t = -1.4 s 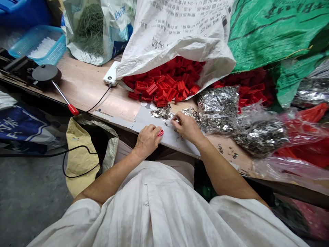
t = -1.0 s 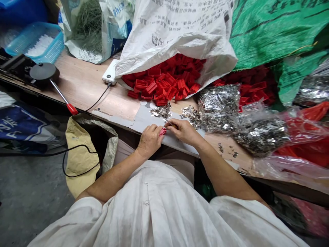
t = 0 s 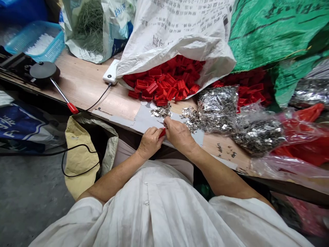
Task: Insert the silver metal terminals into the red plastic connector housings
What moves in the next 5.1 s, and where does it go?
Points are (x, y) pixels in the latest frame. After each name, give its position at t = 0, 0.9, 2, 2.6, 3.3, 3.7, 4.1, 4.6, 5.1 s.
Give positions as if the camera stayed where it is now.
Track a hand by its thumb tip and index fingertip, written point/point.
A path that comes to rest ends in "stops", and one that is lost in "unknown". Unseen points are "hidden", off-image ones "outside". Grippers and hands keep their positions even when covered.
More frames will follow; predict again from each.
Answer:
red plastic connector housing: (162, 133) (164, 134) (162, 134) (162, 134) (161, 133) (116, 129) hidden hidden hidden
small yellow-handled screwdriver: (164, 124) (169, 136) (168, 137) (168, 136) (182, 119) hidden hidden hidden hidden
left hand: (165, 136)/(164, 130) (159, 137)/(164, 133) (161, 137)/(163, 132) (161, 137)/(163, 131) (158, 137)/(168, 134) (114, 133)/(116, 123) (116, 136)/(114, 125) (155, 106)/(154, 95) (162, 99)/(160, 99)
right hand: (168, 128)/(164, 126) (169, 134)/(168, 138) (168, 138)/(168, 140) (169, 135)/(169, 138) (181, 121)/(178, 125) (171, 123)/(169, 122) (167, 120)/(164, 120) (172, 123)/(171, 121) (175, 125)/(173, 127)

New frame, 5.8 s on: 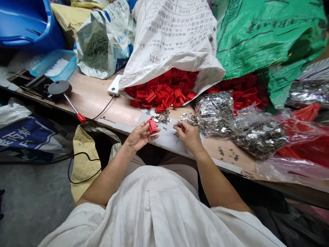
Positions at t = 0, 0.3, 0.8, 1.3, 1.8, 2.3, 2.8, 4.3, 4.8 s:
red plastic connector housing: (153, 126) (153, 130) (157, 134) (157, 136) (159, 137) (158, 137) (160, 138) (155, 155) (154, 141)
silver metal terminal: hidden hidden hidden hidden (175, 127) (164, 129) (164, 134) hidden hidden
left hand: (150, 124)/(152, 123) (151, 128)/(153, 121) (156, 132)/(159, 128) (156, 134)/(159, 129) (160, 136)/(161, 129) (159, 139)/(161, 126) (158, 143)/(164, 127) (164, 143)/(165, 140) (152, 128)/(160, 135)
right hand: (175, 127)/(173, 127) (179, 126)/(176, 125) (180, 132)/(178, 132) (182, 127)/(179, 127) (176, 127)/(176, 128) (165, 132)/(165, 134) (165, 135)/(166, 137) (156, 148)/(156, 149) (164, 139)/(161, 143)

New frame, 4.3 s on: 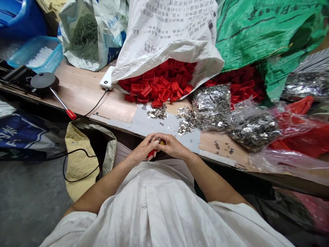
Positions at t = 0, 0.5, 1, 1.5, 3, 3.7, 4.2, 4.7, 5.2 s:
red plastic connector housing: (152, 152) (150, 138) (151, 140) (151, 141) (156, 131) (160, 133) stops
small yellow-handled screwdriver: (161, 141) (158, 138) (158, 140) (157, 141) (172, 123) (167, 123) (165, 123) (162, 126) (166, 135)
left hand: (160, 140)/(161, 136) (148, 125)/(157, 131) (150, 129)/(153, 137) (149, 129)/(153, 135) (157, 134)/(157, 130) (162, 137)/(161, 132) (162, 137)/(161, 131) (162, 136)/(162, 132) (157, 138)/(161, 134)
right hand: (153, 145)/(153, 146) (160, 135)/(157, 140) (157, 137)/(159, 145) (157, 138)/(158, 145) (170, 127)/(169, 126) (166, 128)/(161, 125) (167, 128)/(161, 125) (165, 128)/(161, 127) (166, 132)/(165, 136)

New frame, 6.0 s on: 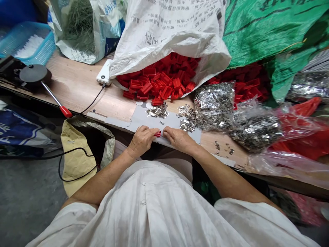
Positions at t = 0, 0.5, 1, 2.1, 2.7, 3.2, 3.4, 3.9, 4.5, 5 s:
red plastic connector housing: (158, 134) (157, 133) (157, 133) (139, 130) hidden hidden hidden hidden hidden hidden
red plastic connector housing: hidden hidden hidden hidden (170, 88) (160, 126) (158, 130) (153, 128) (152, 130) (150, 135)
left hand: (157, 137)/(160, 130) (156, 137)/(159, 128) (156, 136)/(158, 130) (143, 134)/(149, 127) (108, 139)/(107, 130) (160, 137)/(164, 123) (159, 136)/(160, 125) (153, 135)/(151, 125) (152, 134)/(149, 127) (152, 141)/(151, 126)
right hand: (164, 133)/(164, 136) (165, 135)/(164, 139) (165, 135)/(163, 137) (180, 117)/(178, 118) (169, 92)/(167, 87) (160, 123)/(164, 124) (164, 127)/(163, 129) (176, 114)/(178, 114) (178, 116)/(179, 115) (179, 116)/(179, 115)

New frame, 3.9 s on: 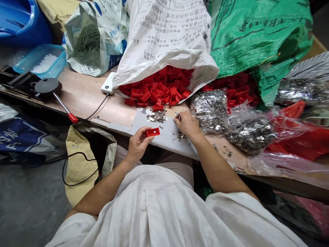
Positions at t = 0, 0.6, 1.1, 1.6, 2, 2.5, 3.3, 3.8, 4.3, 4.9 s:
red plastic connector housing: (153, 132) (152, 133) (150, 138) (152, 139) (150, 141) (151, 139) (154, 139) (155, 142) stops
silver metal terminal: hidden hidden hidden hidden hidden hidden (169, 125) (158, 134) (157, 136) (157, 137)
left hand: (153, 137)/(151, 128) (152, 136)/(149, 130) (152, 143)/(151, 129) (152, 138)/(152, 128) (154, 138)/(152, 131) (148, 135)/(152, 130) (151, 135)/(155, 134) (154, 135)/(153, 139) stops
right hand: (175, 119)/(177, 119) (177, 121)/(178, 120) (177, 120)/(178, 120) (175, 124)/(174, 123) (168, 125)/(168, 125) (170, 125)/(168, 125) (170, 126)/(171, 126) (159, 135)/(160, 135) (158, 135)/(159, 137) (158, 137)/(158, 139)

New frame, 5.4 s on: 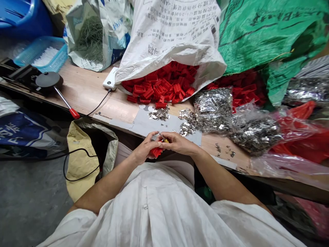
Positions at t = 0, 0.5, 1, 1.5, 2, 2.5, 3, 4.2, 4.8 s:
red plastic connector housing: (156, 151) (153, 144) (151, 142) (152, 146) (151, 145) (150, 139) (151, 140) (158, 133) (160, 132)
small yellow-handled screwdriver: (165, 140) (164, 135) (158, 140) (157, 142) (157, 142) (174, 123) hidden (168, 126) (165, 129)
left hand: (163, 142)/(160, 134) (156, 133)/(160, 130) (150, 131)/(156, 136) (153, 133)/(154, 140) (150, 132)/(155, 138) (150, 129)/(154, 135) (152, 131)/(155, 142) (160, 135)/(158, 132) (159, 138)/(163, 133)
right hand: (158, 146)/(158, 146) (158, 138)/(158, 137) (157, 139)/(160, 145) (154, 139)/(159, 149) (155, 140)/(160, 149) (171, 128)/(172, 129) (169, 127)/(165, 128) (164, 128)/(161, 127) (163, 131)/(162, 130)

